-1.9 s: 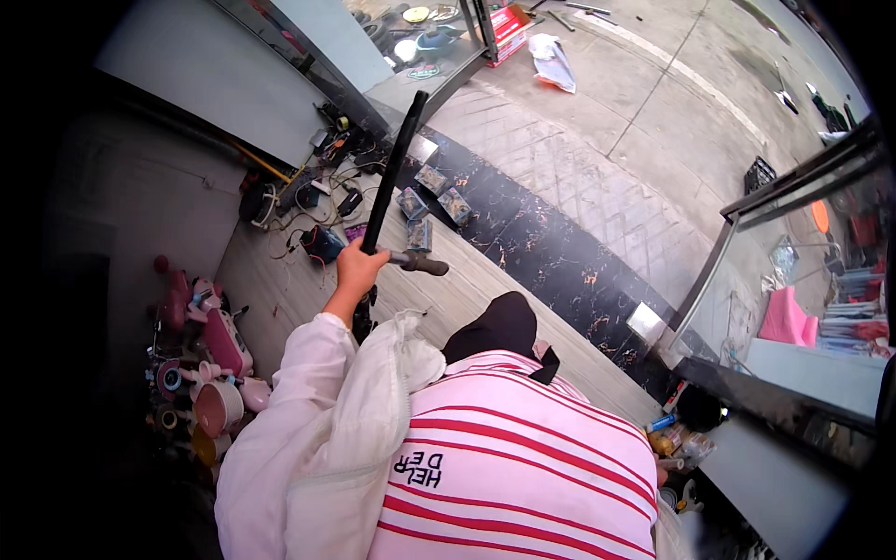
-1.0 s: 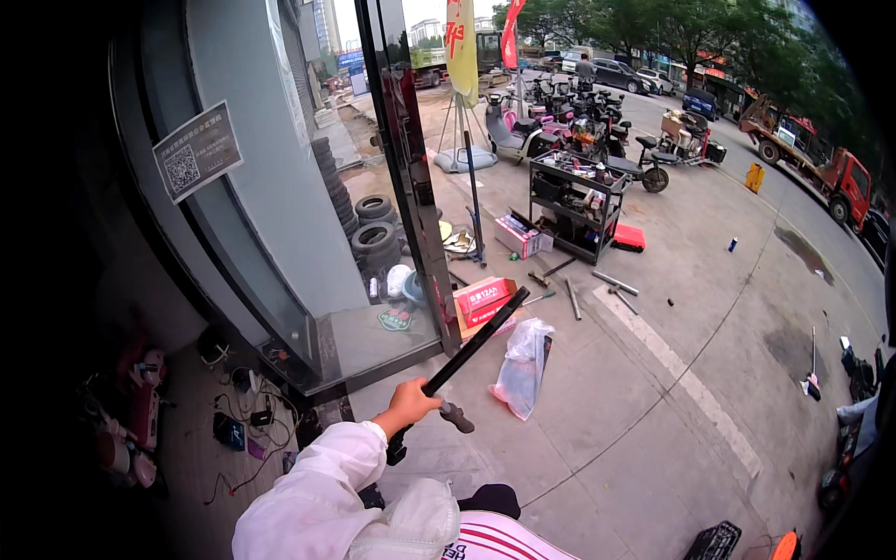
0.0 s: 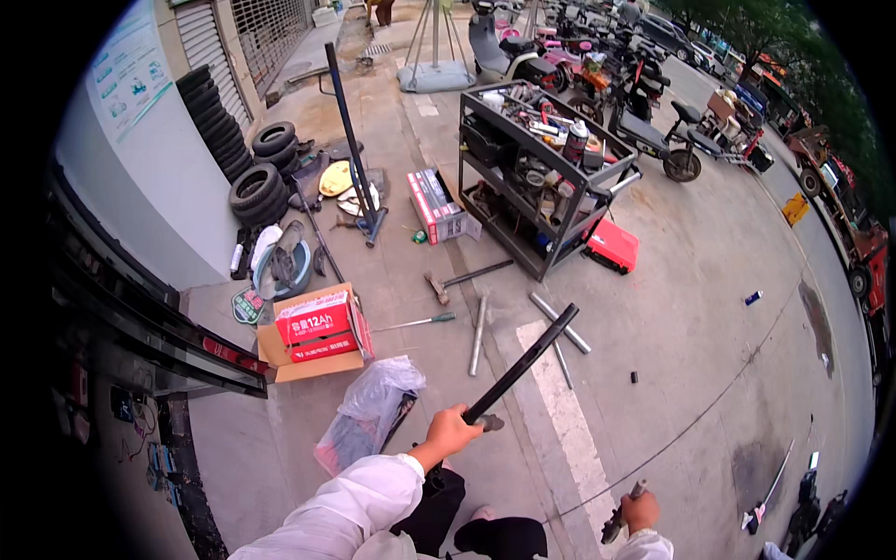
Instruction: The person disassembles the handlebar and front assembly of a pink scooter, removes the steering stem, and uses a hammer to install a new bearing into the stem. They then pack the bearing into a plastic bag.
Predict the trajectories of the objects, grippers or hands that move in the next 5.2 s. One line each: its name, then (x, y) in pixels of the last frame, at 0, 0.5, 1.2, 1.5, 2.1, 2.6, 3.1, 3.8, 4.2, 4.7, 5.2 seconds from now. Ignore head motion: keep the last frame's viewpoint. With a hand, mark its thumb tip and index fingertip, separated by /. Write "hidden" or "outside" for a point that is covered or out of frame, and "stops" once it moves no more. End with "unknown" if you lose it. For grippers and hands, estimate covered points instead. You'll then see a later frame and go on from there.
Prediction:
black steering stem with yoke: (498, 389) (501, 366) (460, 361) (439, 363) (417, 358) (423, 356) (439, 356) (454, 361) (472, 364) (463, 360) (467, 357)
fork shock absorber leg: (487, 423) (511, 390) (476, 385) (488, 386) (465, 398) (455, 391) (458, 393) (468, 395) (472, 394) (499, 378) (492, 381)
fork shock absorber leg: (623, 512) (562, 393) stops
left hand: (483, 427)/(469, 419) (500, 389)/(492, 388) (472, 378)/(471, 380) (448, 364)/(450, 375) (425, 350)/(433, 360) (430, 348)/(434, 357) (451, 347)/(450, 357) (466, 351)/(464, 361) (466, 351)/(466, 357) (469, 348)/(468, 360) (477, 347)/(475, 359)
right hand: (626, 498)/(633, 500) (564, 403)/(570, 402) (474, 394)/(474, 388) (487, 393)/(491, 386) (464, 404)/(467, 396) (453, 397)/(456, 387) (454, 400)/(457, 391) (468, 402)/(465, 393) (470, 401)/(468, 392) (502, 379)/(502, 361) (553, 363)/(554, 364)

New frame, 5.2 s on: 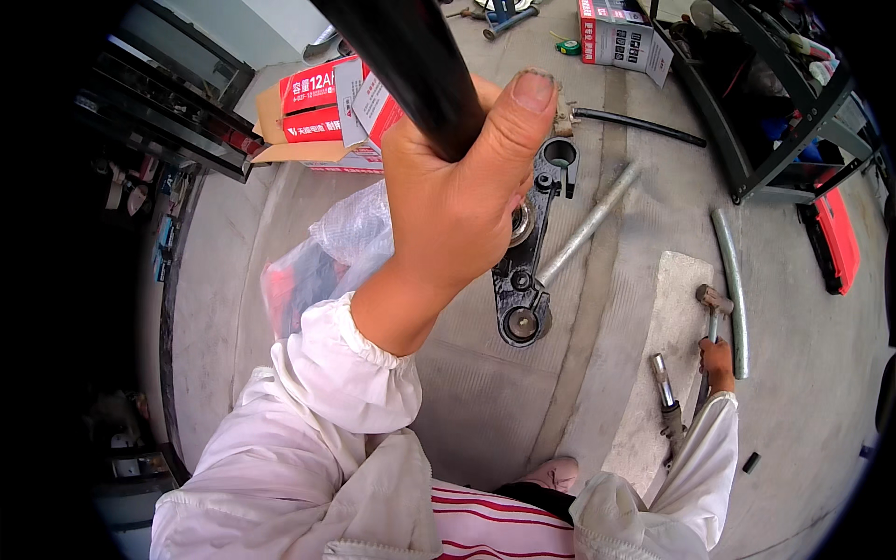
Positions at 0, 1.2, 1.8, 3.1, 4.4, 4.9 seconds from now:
black steering stem with yoke: (448, 119) (521, 90) (576, 103) (481, 120) (498, 159) (476, 168)
fork shock absorber leg: (522, 323) (430, 324) (462, 330) (528, 310) (563, 333) (555, 327)
fork shock absorber leg: (671, 413) (671, 413) (671, 413) (671, 413) (649, 294) (629, 287)
metal-handled hammer: (714, 325) (643, 464) (611, 376) (605, 409) (627, 424) (627, 424)
left hand: (523, 77)/(508, 164) (561, 91)/(537, 151) (605, 119)/(583, 154) (547, 119)/(526, 173) (579, 188)/(560, 212) (556, 182)/(536, 210)
right hand: (704, 344)/(704, 346) (611, 471)/(644, 448) (628, 417)/(671, 426) (594, 428)/(600, 443) (621, 300)/(639, 290) (600, 285)/(621, 269)

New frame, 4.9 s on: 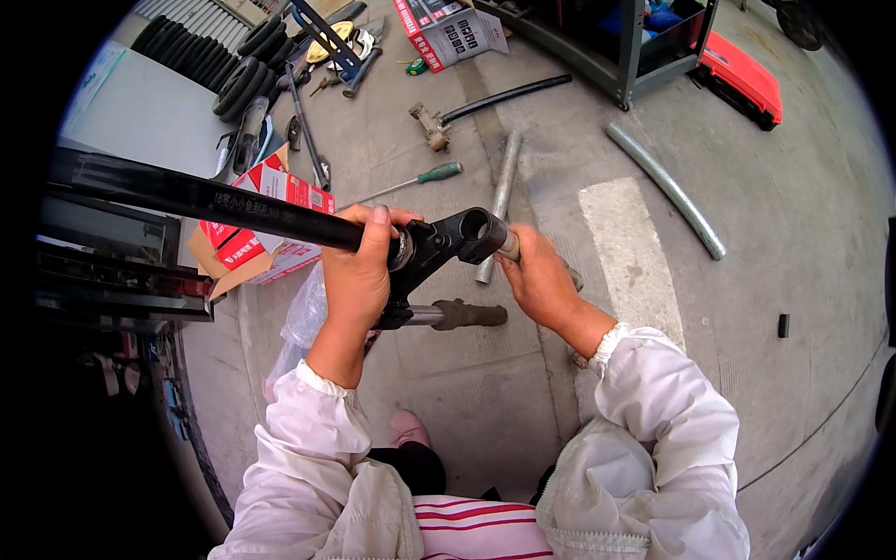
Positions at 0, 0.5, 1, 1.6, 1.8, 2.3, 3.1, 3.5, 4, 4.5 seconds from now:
black steering stem with yoke: (322, 230) (402, 212) (445, 171) (462, 158) (472, 149) (520, 149) (383, 217) (367, 228) (373, 241) (459, 222)
fork shock absorber leg: (451, 314) (454, 317) (454, 309) (427, 318) (425, 322) (439, 324) (349, 344) (337, 353) (342, 357) (438, 331)
fork shock absorber leg: (510, 246) (552, 255) (522, 276) (447, 294) (452, 300) (473, 300) (348, 340) (333, 313) (351, 344) (431, 341)
metal-handled hammer: (580, 360) (580, 360) (610, 358) (683, 311) (660, 252) (635, 242) (583, 284) (508, 342) (672, 255) (658, 351)
left hand: (381, 204)/(387, 233) (463, 211)/(461, 233) (501, 199)/(490, 207) (432, 219)/(514, 198) (448, 219)/(511, 203) (497, 211)/(538, 197) outside/(433, 68) outside/(442, 102) outside/(459, 89) (441, 171)/(499, 152)
right hand: (500, 258)/(508, 235) (542, 267)/(551, 240) (605, 367)/(625, 348) (668, 340)/(678, 347) (672, 286)/(703, 281) (661, 279)/(703, 283) (606, 323)/(658, 313) (542, 368)/(593, 351) (682, 285)/(707, 301) (647, 360)/(655, 372)

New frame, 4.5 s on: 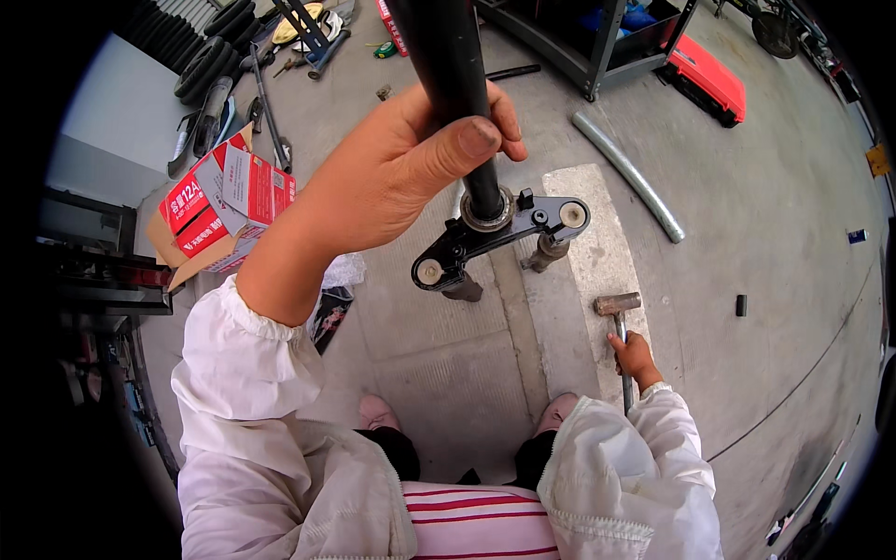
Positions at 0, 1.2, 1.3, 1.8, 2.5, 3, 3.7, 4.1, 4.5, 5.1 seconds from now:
black steering stem with yoke: (480, 182) (590, 155) (606, 161) (635, 158) (601, 160) (554, 145) (582, 171) (562, 153) (530, 130) (517, 122)
fork shock absorber leg: (458, 287) (465, 279) (469, 282) (493, 279) (467, 282) (437, 285) (441, 281) (437, 277) stops
fork shock absorber leg: (549, 249) hidden hidden hidden hidden (505, 258) (512, 247) (516, 241) stops
metal-handled hammer: (620, 328) (611, 344) stops
bubble wrap pouch: (344, 269) (344, 269) (324, 269) (431, 291) (396, 276) (424, 231) (414, 228) (407, 230) (411, 232) (402, 238)
plastic bag with black and red part: (329, 315) (329, 315) (200, 352) (251, 365) (292, 347) stops
left hand: (487, 129)/(510, 125) (296, 311)/(286, 299) (304, 322)/(293, 312) (334, 332)/(315, 323) (279, 282)/(284, 283) (358, 263)/(363, 269) (423, 238)/(416, 232) (424, 260)/(426, 254) (398, 226)/(397, 224) (427, 262)/(419, 257)
right hand: (610, 336)/(618, 348) (576, 226)/(577, 181) (589, 225)/(589, 181) (609, 223)/(612, 186) (584, 226)/(586, 184) (540, 233)/(543, 189) (543, 239)/(553, 198) (534, 226)/(545, 183) (522, 215)/(530, 170) (520, 214)/(528, 168)

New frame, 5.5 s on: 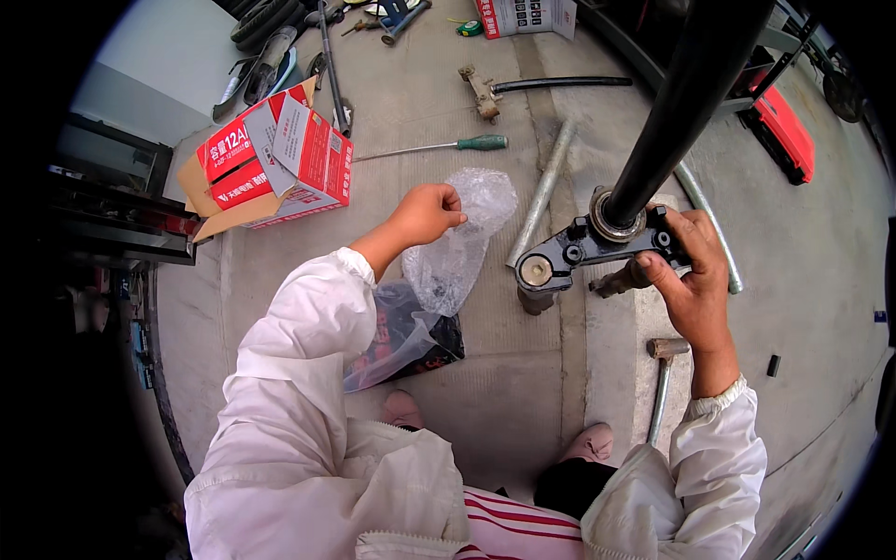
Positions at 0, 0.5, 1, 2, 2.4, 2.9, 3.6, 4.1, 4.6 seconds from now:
black steering stem with yoke: (651, 157) (638, 142) (657, 149) (642, 146) (649, 158) (643, 156) (643, 154) (651, 148) (643, 140)
fork shock absorber leg: (535, 297) (537, 301) (534, 304) (506, 303) (535, 304) (534, 305) (536, 308) (534, 305) (526, 297)
fork shock absorber leg: (630, 276) (635, 285) (632, 288) (608, 281) (631, 285) (633, 290) (633, 290) (631, 287) (628, 279)
bubble wrap pouch: (459, 238) (441, 214) (479, 307) (481, 309) (467, 282) (403, 276) (458, 179) (435, 155) (389, 189)
left hand: (462, 219)/(453, 217) (411, 146)/(399, 149) (453, 309)/(458, 302) (447, 281)/(458, 290) (472, 204)/(465, 210) (370, 113)/(372, 114) (375, 80)/(370, 74) (374, 78)/(373, 79) (366, 101)/(361, 96)

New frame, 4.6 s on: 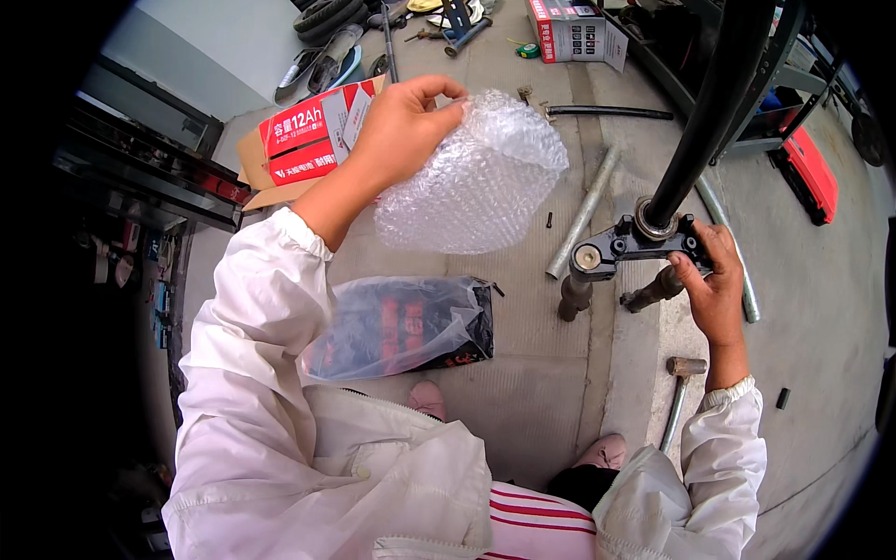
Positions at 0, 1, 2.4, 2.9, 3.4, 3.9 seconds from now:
black steering stem with yoke: (683, 168) (709, 176) (709, 178) (704, 169) (693, 165) (677, 164)
fork shock absorber leg: (575, 291) (571, 293) (581, 290) (578, 290) (582, 294) (579, 272)
fork shock absorber leg: (662, 284) (653, 285) (662, 286) (664, 285) (667, 287) (667, 306)
bubble wrap pouch: (476, 179) (520, 316) (528, 309) (485, 269) (508, 298) (539, 324)
left hand: (466, 102)/(459, 98) (519, 349)/(533, 342) (521, 292)/(521, 284) (459, 252)/(461, 244) (530, 295)/(528, 261) (592, 284)/(570, 277)
right hand: (675, 260)/(693, 222) (684, 256)/(700, 228) (685, 258)/(702, 225) (680, 258)/(697, 223) (676, 259)/(700, 217) (689, 268)/(699, 254)

